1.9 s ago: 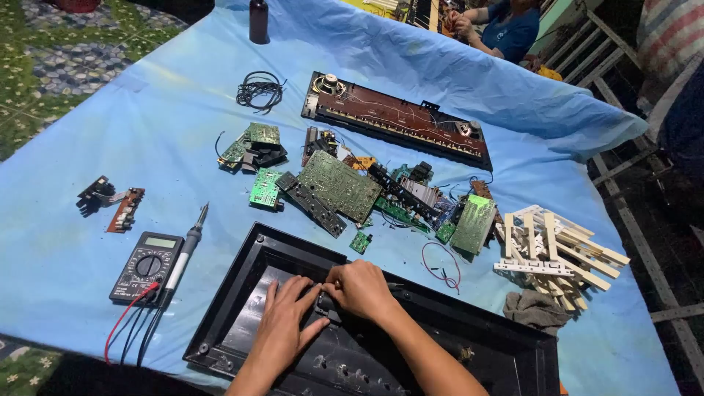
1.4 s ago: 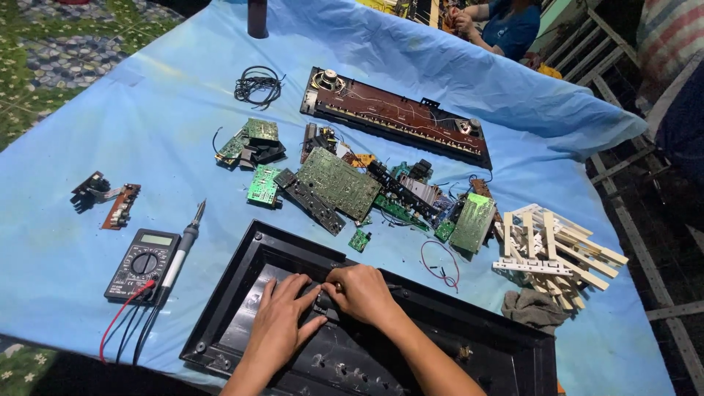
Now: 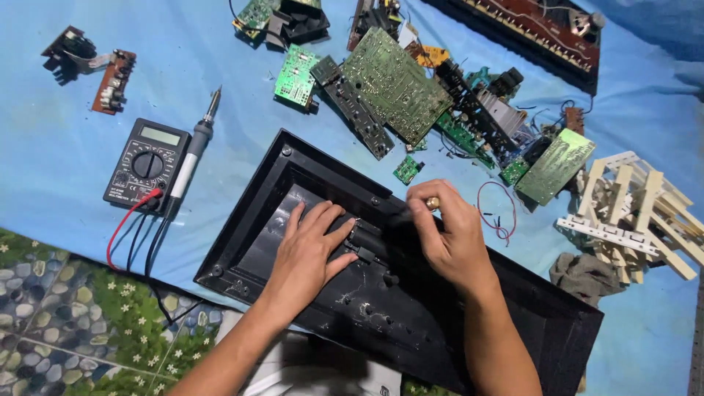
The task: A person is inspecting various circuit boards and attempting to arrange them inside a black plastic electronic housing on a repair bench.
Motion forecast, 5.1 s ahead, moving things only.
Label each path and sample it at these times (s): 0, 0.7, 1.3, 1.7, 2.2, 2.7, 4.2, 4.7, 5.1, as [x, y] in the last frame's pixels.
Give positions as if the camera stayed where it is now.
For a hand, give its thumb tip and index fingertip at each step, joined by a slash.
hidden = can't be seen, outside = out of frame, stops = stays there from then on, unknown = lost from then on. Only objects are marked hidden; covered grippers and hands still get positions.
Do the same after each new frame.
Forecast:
small screwdriver with brass end cap: [418, 208] [425, 202] [421, 198] [419, 196] [434, 205] [403, 210] [377, 230] [374, 231] [368, 233]
left hand: [355, 257]/[353, 225] [354, 255]/[348, 227] [352, 258]/[347, 228] [355, 256]/[340, 222] [351, 256]/[332, 218] [342, 264]/[325, 217] [350, 258]/[327, 219] [354, 256]/[342, 219] [351, 252]/[353, 224]
right hand: [413, 200]/[410, 208] [364, 218]/[361, 224] [362, 220]/[354, 219] [357, 212]/[346, 212] [367, 217]/[359, 217] [344, 224]/[341, 219] [371, 232]/[362, 223] stops

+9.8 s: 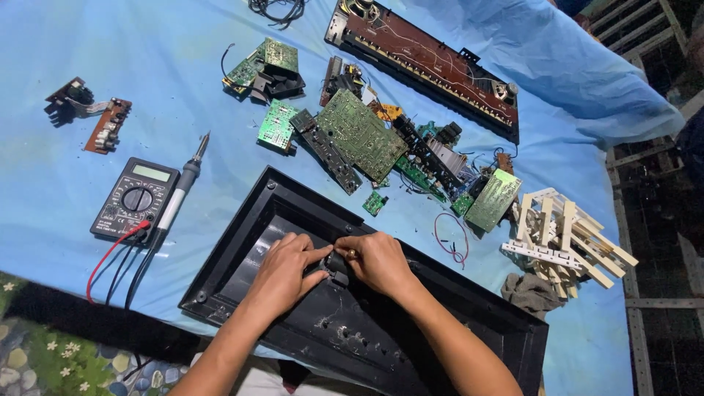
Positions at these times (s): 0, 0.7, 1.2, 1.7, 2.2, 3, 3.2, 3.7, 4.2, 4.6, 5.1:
small screwdriver with brass end cap: [348, 253] [352, 254] [354, 252] [354, 249] [362, 243] [360, 246] [360, 247] [362, 249] [390, 235] [380, 244] [367, 245]
right hand: [348, 252]/[336, 244] [342, 251]/[337, 245] [342, 251]/[334, 246] [340, 249]/[338, 248] [339, 252]/[359, 256] [339, 251]/[361, 258] [339, 251]/[361, 258] [341, 252]/[362, 258] [386, 235]/[374, 225] [388, 233]/[376, 226] [379, 235]/[368, 230]

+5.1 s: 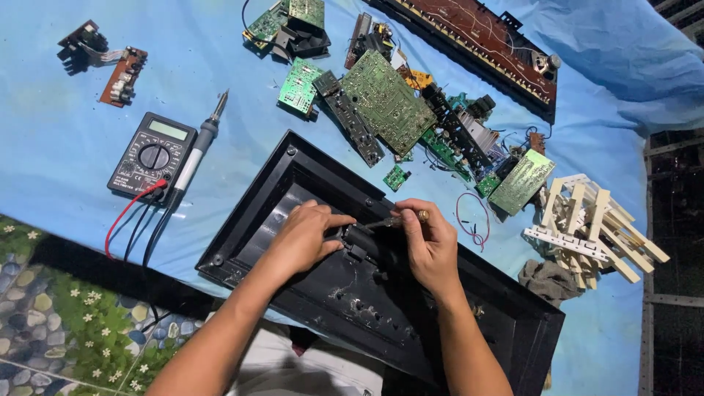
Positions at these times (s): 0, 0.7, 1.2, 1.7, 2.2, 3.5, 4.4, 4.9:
small screwdriver with brass end cap: [393, 221] [388, 220] [386, 220] [385, 222] [381, 219] [373, 216] [382, 230] [388, 234]
right hand: [407, 211]/[395, 205] [406, 209]/[395, 205] [401, 211]/[392, 207] [402, 213]/[393, 209] [390, 212]/[386, 204] [373, 210]/[374, 192] [374, 222]/[377, 199] [379, 229]/[384, 196]

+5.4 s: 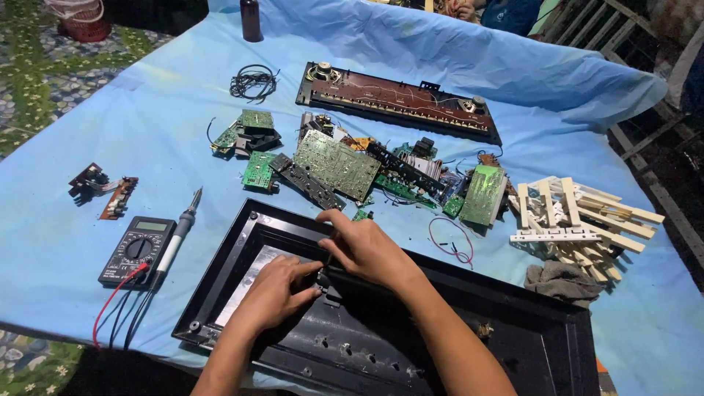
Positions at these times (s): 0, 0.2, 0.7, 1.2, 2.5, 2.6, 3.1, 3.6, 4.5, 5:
small screwdriver with brass end cap: [330, 251] [331, 249] [330, 250] [329, 248] [333, 248] [332, 248] [331, 251] [331, 250] [329, 250] [404, 189]
right hand: [321, 244]/[318, 222] [322, 247]/[314, 214] [322, 245]/[318, 223] [319, 247]/[310, 217] [322, 244]/[313, 216] [321, 247]/[310, 216] [321, 247]/[309, 223] [323, 246]/[307, 221] [318, 244]/[303, 223] [387, 194]/[387, 186]

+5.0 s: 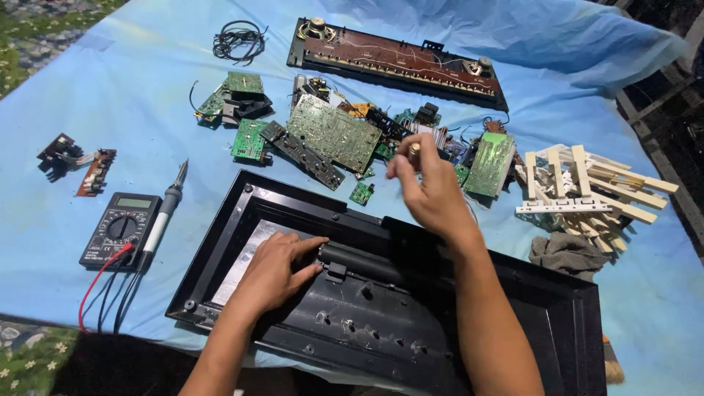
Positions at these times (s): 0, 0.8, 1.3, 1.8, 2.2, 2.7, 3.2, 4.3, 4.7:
small screwdriver with brass end cap: [412, 156] [406, 202] [428, 222] [431, 213] [450, 208] [423, 203] [375, 231] [370, 277] [369, 274]
left hand: [317, 268]/[321, 243] [315, 269]/[320, 246] [312, 284]/[314, 248] [313, 285]/[315, 249] [315, 286]/[317, 249] [300, 292]/[301, 251] [285, 315]/[276, 267] [275, 324]/[268, 288] [269, 329]/[272, 307]
right hand: [393, 163]/[394, 154] [396, 211]/[396, 207] [415, 226]/[417, 232] [423, 219]/[419, 220] [440, 215]/[438, 213] [412, 206]/[410, 204] [362, 229]/[358, 223] [314, 294]/[306, 295] [312, 294]/[304, 297]

